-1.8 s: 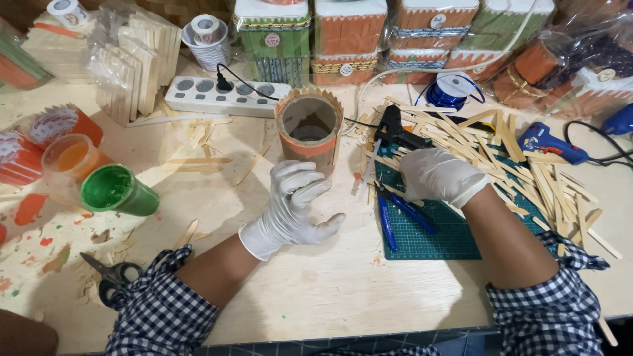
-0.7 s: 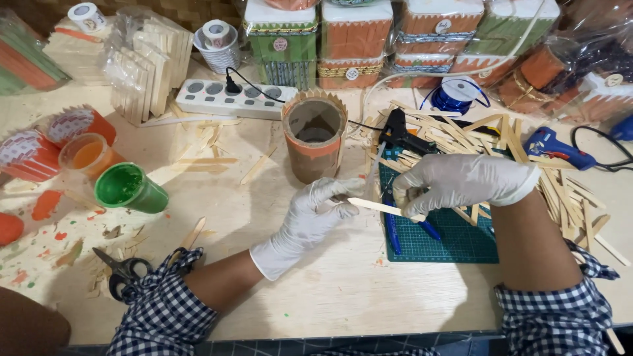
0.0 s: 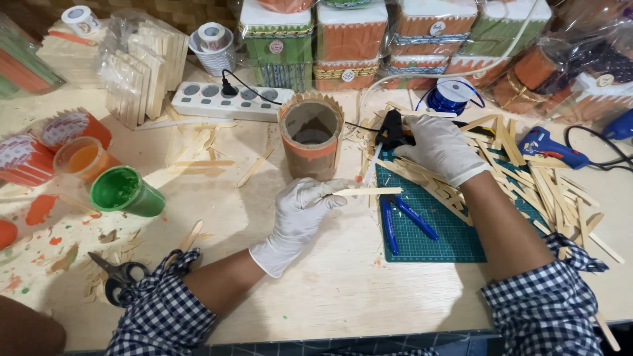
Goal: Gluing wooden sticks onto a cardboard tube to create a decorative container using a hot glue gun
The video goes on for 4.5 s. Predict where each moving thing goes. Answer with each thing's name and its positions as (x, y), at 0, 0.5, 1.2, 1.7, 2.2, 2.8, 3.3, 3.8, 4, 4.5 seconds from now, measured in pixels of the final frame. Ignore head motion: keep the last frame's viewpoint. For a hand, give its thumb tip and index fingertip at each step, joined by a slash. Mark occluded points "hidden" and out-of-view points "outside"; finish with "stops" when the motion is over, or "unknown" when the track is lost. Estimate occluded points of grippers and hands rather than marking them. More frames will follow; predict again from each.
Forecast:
pointed wooden craft stick: (364, 192) (366, 177) (350, 169) (349, 170) (348, 169) (348, 169) (348, 170) (347, 169) (348, 170) (342, 184)
black hot glue gun: (395, 131) (405, 102) (400, 145) (396, 146) (394, 146) (394, 146) (392, 150) (394, 148) (407, 113) (384, 123)
left hand: (348, 202)/(343, 184) (342, 195)/(333, 179) (335, 188)/(326, 172) (334, 186)/(324, 171) (332, 184)/(325, 170) (332, 185)/(325, 170) (332, 185)/(324, 170) (336, 183)/(326, 169) (335, 184)/(325, 170) (317, 177)/(316, 173)
right hand: (398, 152)/(406, 124) (420, 114)/(413, 98) (410, 161)/(394, 149) (400, 161)/(392, 150) (397, 162)/(393, 152) (397, 162)/(394, 150) (395, 167)/(398, 156) (393, 165)/(413, 157) (398, 131)/(415, 125) (389, 143)/(395, 115)

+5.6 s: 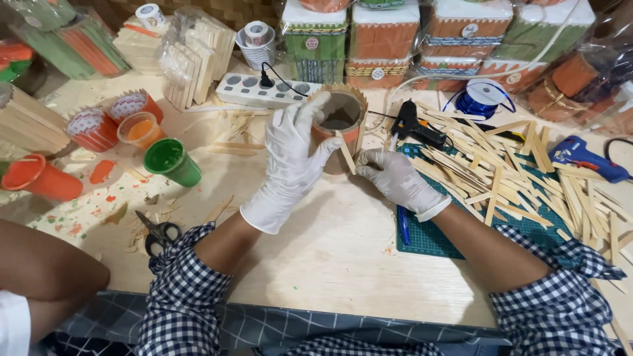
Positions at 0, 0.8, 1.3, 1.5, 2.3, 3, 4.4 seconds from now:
pointed wooden craft stick: (346, 152) (354, 145) (355, 146) (356, 145) (354, 142) (353, 141) (339, 149)
left hand: (343, 141)/(325, 93) (358, 146)/(342, 115) (361, 145)/(345, 123) (362, 144)/(343, 124) (362, 146)/(340, 126) (362, 145)/(340, 127) (340, 145)/(304, 91)
right hand: (356, 171)/(352, 168) (357, 163)/(353, 165) (357, 161)/(356, 166) (353, 161)/(352, 165) (359, 161)/(358, 164) (351, 162)/(358, 159) (340, 164)/(354, 116)

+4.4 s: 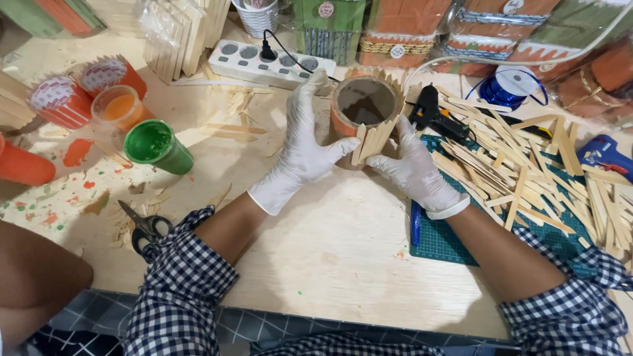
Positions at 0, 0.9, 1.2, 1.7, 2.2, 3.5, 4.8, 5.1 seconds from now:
left hand: (360, 139)/(322, 74) (365, 147)/(352, 87) (362, 155)/(346, 84) (361, 158)/(346, 89) (366, 162)/(350, 85) (367, 152)/(346, 85) (369, 165)/(346, 94) (370, 163)/(348, 97)
right hand: (356, 160)/(376, 105) (355, 158)/(374, 99) (354, 157)/(374, 96) (353, 160)/(374, 99) (354, 159)/(373, 96) (346, 167)/(372, 101) (359, 155)/(393, 68) (358, 143)/(375, 74)

